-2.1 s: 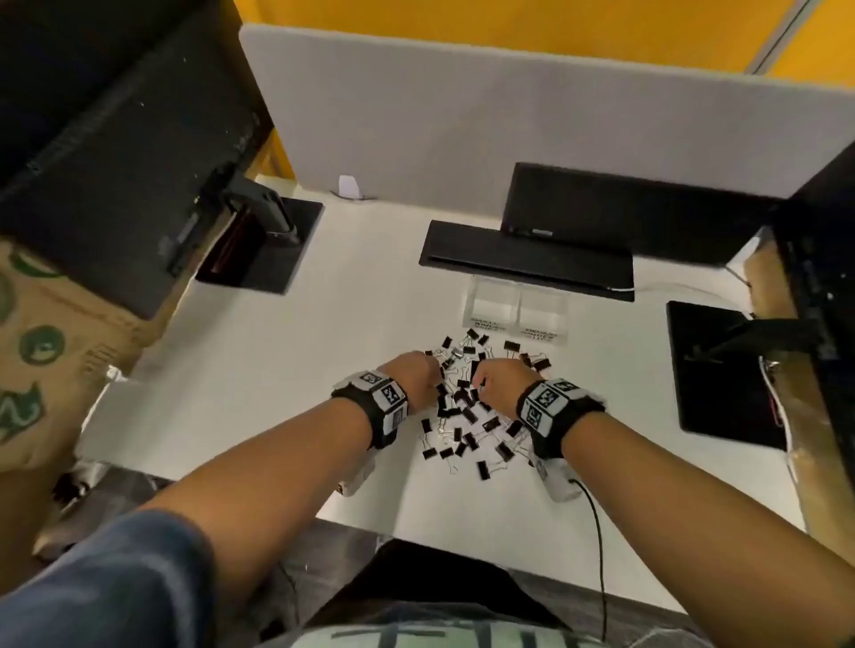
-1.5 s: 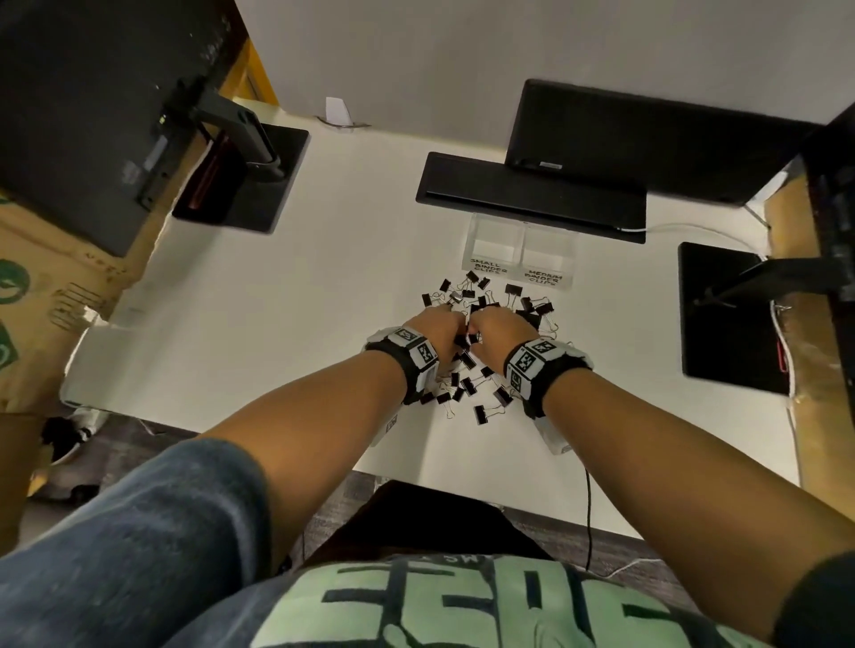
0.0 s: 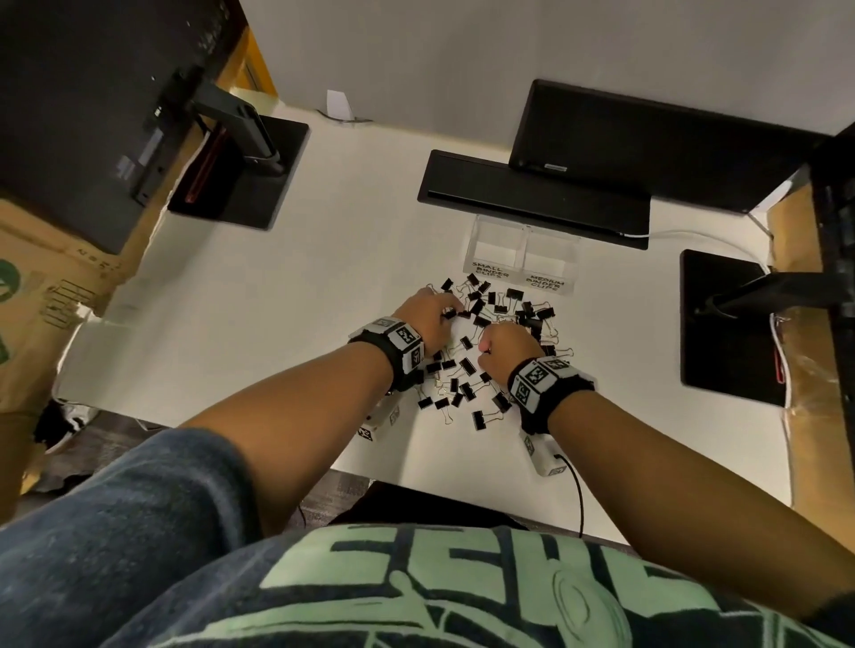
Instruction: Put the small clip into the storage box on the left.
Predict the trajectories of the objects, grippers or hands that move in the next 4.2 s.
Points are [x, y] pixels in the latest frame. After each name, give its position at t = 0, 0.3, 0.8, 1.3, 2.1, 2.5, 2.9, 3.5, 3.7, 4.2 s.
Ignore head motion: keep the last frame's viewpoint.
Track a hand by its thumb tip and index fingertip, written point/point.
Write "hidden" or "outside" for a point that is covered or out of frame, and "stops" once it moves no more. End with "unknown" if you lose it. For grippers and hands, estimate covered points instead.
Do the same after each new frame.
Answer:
small black binder clip: hidden hidden [526, 305] [502, 236] [508, 253] [510, 262] stops
small black binder clip: hidden hidden hidden [444, 284] [495, 253] stops
small black binder clip: hidden hidden hidden hidden hidden hidden hidden [457, 396] [464, 391] [495, 372]
left hand: [444, 313]/[461, 305] [462, 333]/[466, 322] [462, 342]/[466, 336] [444, 282]/[454, 285] [492, 254]/[502, 245] [468, 338]/[469, 343] [448, 377]/[450, 374] [439, 402]/[439, 392] [442, 406]/[446, 389] [432, 393]/[441, 394]
right hand: [487, 353]/[482, 347] [501, 346]/[499, 346] [531, 302]/[522, 296] [504, 238]/[489, 233] [492, 367]/[477, 368] [465, 390]/[466, 377] [473, 379]/[470, 365] [454, 400]/[455, 386] [464, 394]/[464, 384] [477, 363]/[479, 365]

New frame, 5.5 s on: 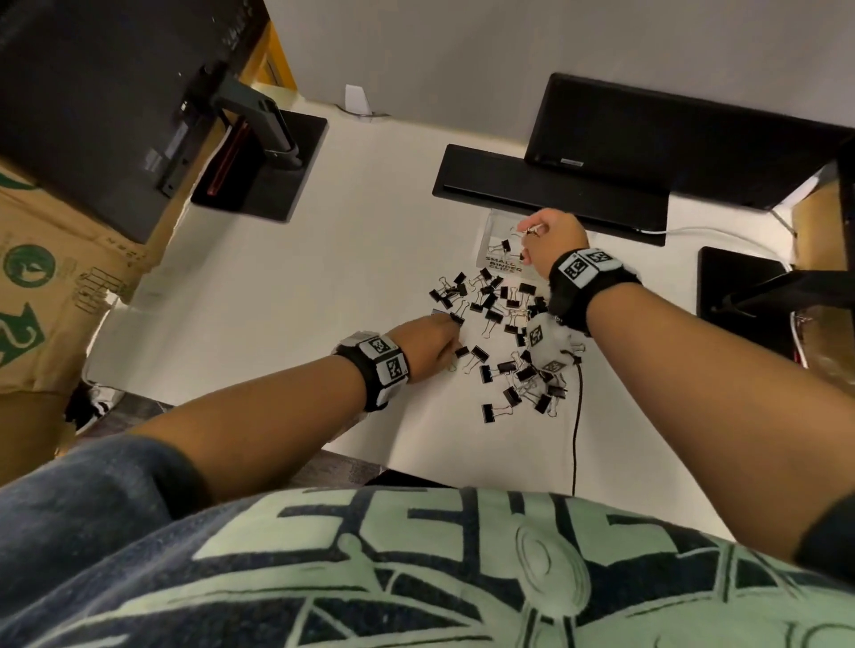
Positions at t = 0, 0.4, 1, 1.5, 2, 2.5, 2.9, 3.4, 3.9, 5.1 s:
small black binder clip: [460, 353] [493, 246] [511, 255] hidden hidden hidden hidden hidden hidden hidden
small black binder clip: hidden hidden hidden hidden hidden [510, 344] [519, 332] [499, 330] [512, 295] hidden
left hand: [450, 344]/[449, 345] [484, 244]/[492, 249] [494, 256]/[514, 249] [450, 333]/[455, 331] [457, 356]/[466, 344] [447, 315]/[442, 312] [405, 304]/[415, 314] [421, 341]/[417, 331] [425, 318]/[415, 316] [509, 234]/[512, 231]
right hand: [531, 236]/[516, 229] [535, 240]/[510, 221] [532, 334]/[521, 330] [518, 344]/[518, 353] [530, 351]/[528, 360] [506, 345]/[510, 334] [513, 331]/[510, 327] [496, 333]/[504, 325] [510, 283]/[506, 286] [530, 306]/[513, 304]

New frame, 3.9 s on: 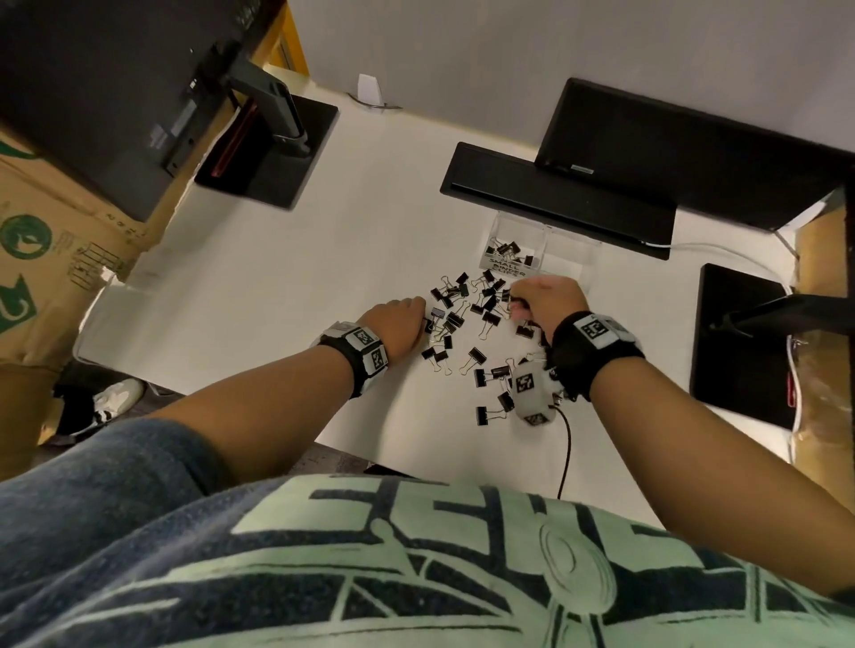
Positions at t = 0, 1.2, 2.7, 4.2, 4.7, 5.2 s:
small black binder clip: hidden hidden [429, 294] [451, 295] [510, 235] [515, 243]
left hand: [425, 317]/[415, 314] [515, 237]/[518, 235] [429, 299]/[430, 288] [451, 297]/[453, 294] [507, 235]/[514, 232] [506, 242]/[514, 233]
right hand: [513, 287]/[509, 290] [530, 311]/[513, 308] [515, 300]/[499, 289] [525, 256]/[507, 268] [514, 316]/[512, 313] [525, 313]/[523, 305]

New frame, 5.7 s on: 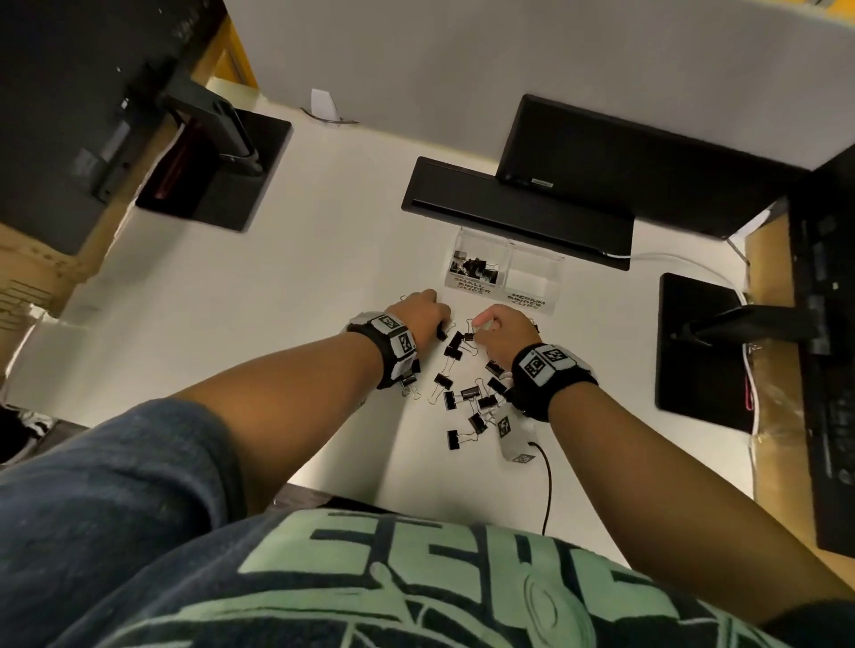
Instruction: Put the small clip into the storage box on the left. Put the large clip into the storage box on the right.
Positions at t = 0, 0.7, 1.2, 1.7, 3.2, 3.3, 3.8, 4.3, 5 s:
small black binder clip: [469, 335] [475, 336] [476, 311] hidden hidden hidden hidden hidden hidden
left hand: [429, 327]/[443, 321] [433, 330]/[441, 323] [439, 339]/[436, 326] [438, 320]/[442, 323] [458, 386]/[470, 372] [452, 380]/[463, 364] [436, 351]/[439, 348] [399, 363]/[405, 353] [386, 376]/[393, 369]
right hand: [480, 332]/[474, 326] [479, 335]/[476, 335] [478, 309]/[473, 307] [498, 257]/[493, 243] [500, 403]/[492, 389] [507, 402]/[499, 380] [503, 394]/[488, 382] [435, 379]/[425, 367] [425, 368]/[405, 357]

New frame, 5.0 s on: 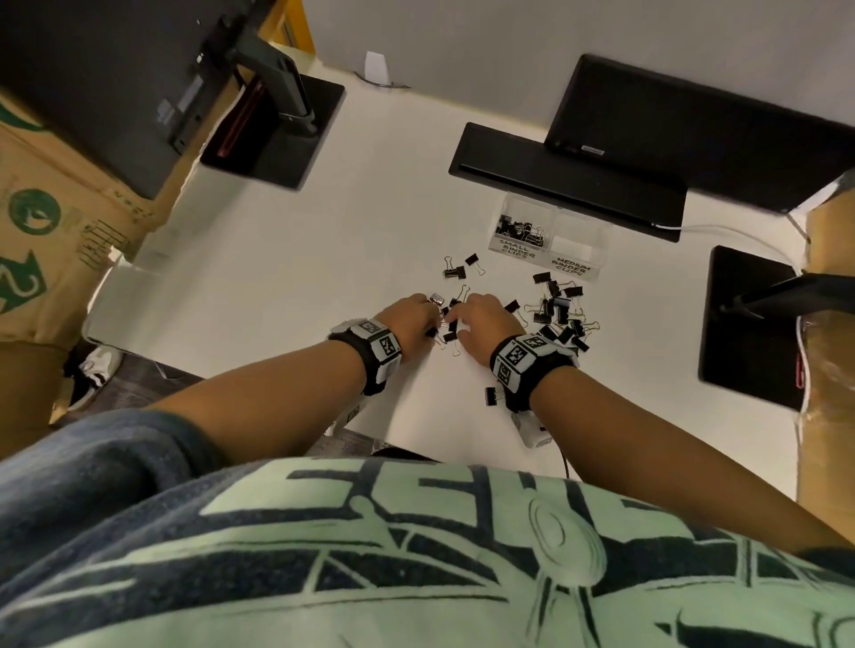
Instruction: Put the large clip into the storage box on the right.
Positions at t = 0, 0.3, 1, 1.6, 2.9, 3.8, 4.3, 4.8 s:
small black binder clip: [470, 259] [470, 259] [470, 259] [470, 259] hidden [475, 272] [480, 295] [476, 280]
left hand: [429, 331]/[435, 326] [419, 324]/[425, 328] [449, 314]/[439, 305] [447, 296]/[448, 293] [528, 212]/[533, 209] [427, 308]/[421, 295] [430, 315]/[429, 308] [410, 298]/[417, 295]
right hand: [467, 326]/[448, 315] [466, 326]/[462, 320] [451, 332]/[458, 326] [474, 321]/[469, 319] [514, 323]/[491, 307] [488, 284]/[473, 266] [479, 300]/[485, 292] [474, 272]/[470, 270]

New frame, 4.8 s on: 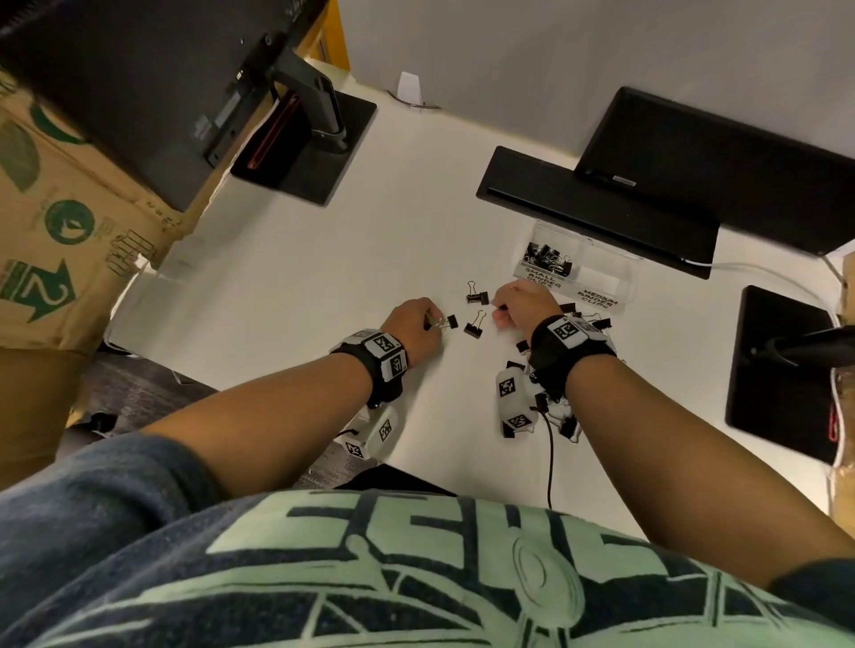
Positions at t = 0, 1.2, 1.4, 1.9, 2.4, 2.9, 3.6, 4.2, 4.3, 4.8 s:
small black binder clip: [500, 307] [549, 251] hidden hidden hidden hidden hidden hidden hidden hidden
small black binder clip: [452, 322] [450, 324] [449, 325] [445, 331] [462, 288] [559, 254] hidden hidden hidden hidden
small black binder clip: [477, 298] [477, 298] [477, 298] [477, 298] [502, 307] hidden hidden hidden hidden hidden
left hand: [432, 322]/[439, 320] [454, 328]/[443, 315] [454, 329]/[441, 317] [447, 335]/[438, 326] [451, 276]/[458, 283] [554, 237]/[555, 244] [520, 330]/[534, 328] [519, 359]/[532, 341] [542, 376]/[559, 353] [527, 374]/[549, 369]
right hand: [498, 300]/[495, 298] [553, 256]/[540, 239] [500, 295]/[484, 290] [498, 294]/[487, 279] [510, 308]/[498, 305] [522, 339]/[510, 329] [570, 253]/[564, 240] [584, 368]/[589, 346] [578, 372]/[585, 346] [616, 364]/[602, 348]

